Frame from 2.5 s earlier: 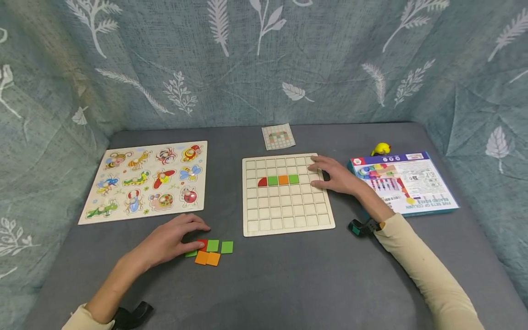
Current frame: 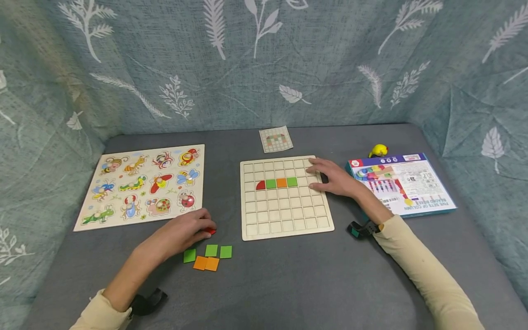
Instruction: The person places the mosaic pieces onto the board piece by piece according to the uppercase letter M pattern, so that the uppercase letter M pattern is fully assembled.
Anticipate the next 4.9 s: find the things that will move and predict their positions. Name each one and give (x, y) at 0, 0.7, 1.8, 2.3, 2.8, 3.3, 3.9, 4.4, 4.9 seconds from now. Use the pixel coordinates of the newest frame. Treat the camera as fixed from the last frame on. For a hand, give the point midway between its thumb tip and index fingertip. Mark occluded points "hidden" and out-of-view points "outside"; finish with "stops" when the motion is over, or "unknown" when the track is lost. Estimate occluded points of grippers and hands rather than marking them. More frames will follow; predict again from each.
red quarter-circle tile: (211, 231) (211, 232) (219, 225) (247, 201) (277, 190) (282, 185) (287, 185) (288, 182) (295, 172)
left hand: (205, 233) (205, 232) (213, 226) (241, 205) (269, 193) (273, 187) (279, 184) (281, 183) (285, 173)

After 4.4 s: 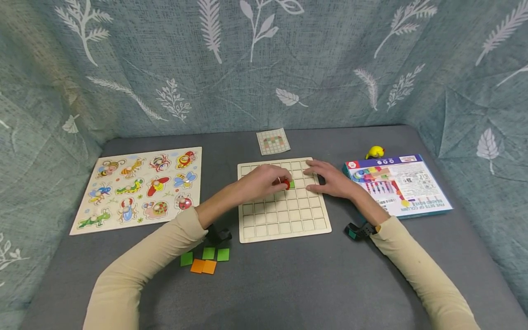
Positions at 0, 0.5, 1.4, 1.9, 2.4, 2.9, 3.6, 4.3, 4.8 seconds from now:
red quarter-circle tile: (285, 184) (292, 174) (299, 182) stops
left hand: (278, 185) (282, 175) (290, 184) (287, 187) (214, 232) (183, 251) (177, 260) stops

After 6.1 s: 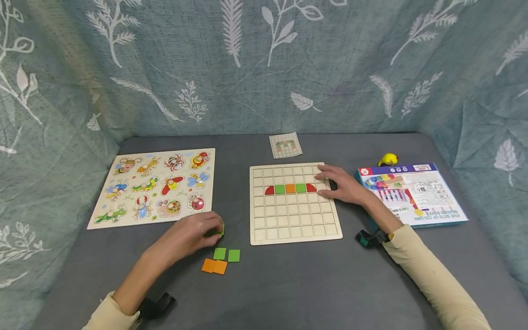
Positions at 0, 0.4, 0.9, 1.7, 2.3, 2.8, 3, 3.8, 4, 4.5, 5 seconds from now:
green square tile: (221, 230) (257, 203) (273, 196) stops
orange square tile: (208, 265) (208, 265) (208, 265) (208, 265) (208, 265) (208, 265) (208, 265) (209, 264) (209, 264) (211, 249) (206, 243)
green square tile: (219, 254) (219, 254) (219, 254) (219, 254) (219, 254) (219, 254) (219, 254) (219, 254) (219, 254) (221, 238) (222, 236)
left hand: (213, 234) (251, 206) (267, 198) (262, 200) (251, 208) (221, 241) (214, 253) (210, 259) (210, 258) (210, 245) (202, 245)

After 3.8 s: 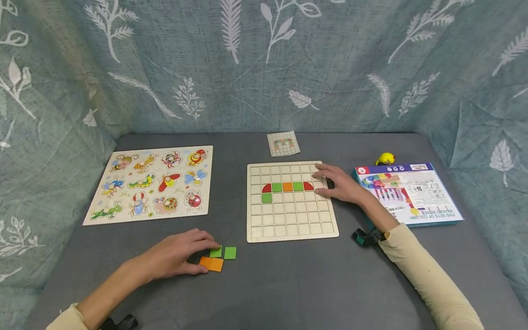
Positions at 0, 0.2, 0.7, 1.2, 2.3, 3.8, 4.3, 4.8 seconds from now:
orange square tile: (205, 262) (205, 262) (207, 247) (202, 240) (201, 232) (270, 207) stops
green square tile: (216, 251) (216, 251) (218, 236) stops
left hand: (206, 257) (206, 256) (207, 243) (198, 242) (197, 232) (262, 208) (260, 208) (244, 217)

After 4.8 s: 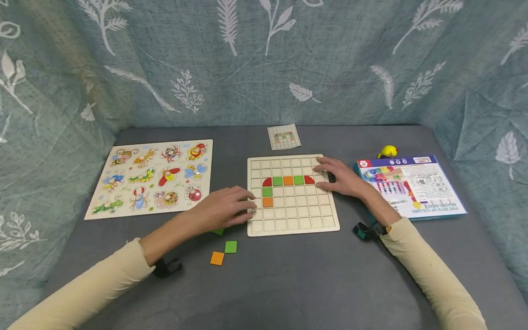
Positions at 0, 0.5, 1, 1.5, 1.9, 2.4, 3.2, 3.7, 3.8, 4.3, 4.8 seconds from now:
green square tile: (219, 231) (219, 231) (219, 231) (219, 231) (219, 231) (219, 231) (218, 218) stops
orange square tile: (217, 258) (217, 258) (217, 258) (217, 258) (217, 260) (217, 253) (215, 238) stops
left hand: (244, 212) (215, 227) (218, 229) (216, 237) (216, 249) (217, 250) (207, 240) (208, 240) (208, 240) (209, 226) (215, 219)

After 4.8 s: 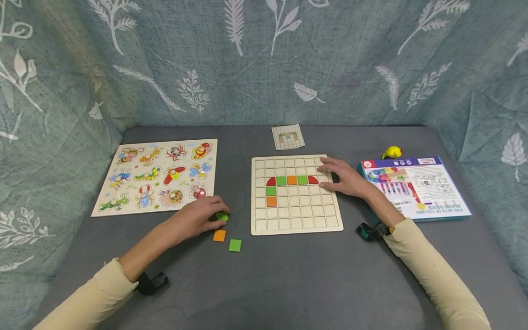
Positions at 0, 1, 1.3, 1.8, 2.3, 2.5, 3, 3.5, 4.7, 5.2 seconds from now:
green square tile: (222, 216) (272, 192) (294, 186) stops
left hand: (219, 218) (269, 196) (286, 192) (286, 193) (276, 197) (259, 203) (218, 220) (214, 225) (229, 244) (227, 241)

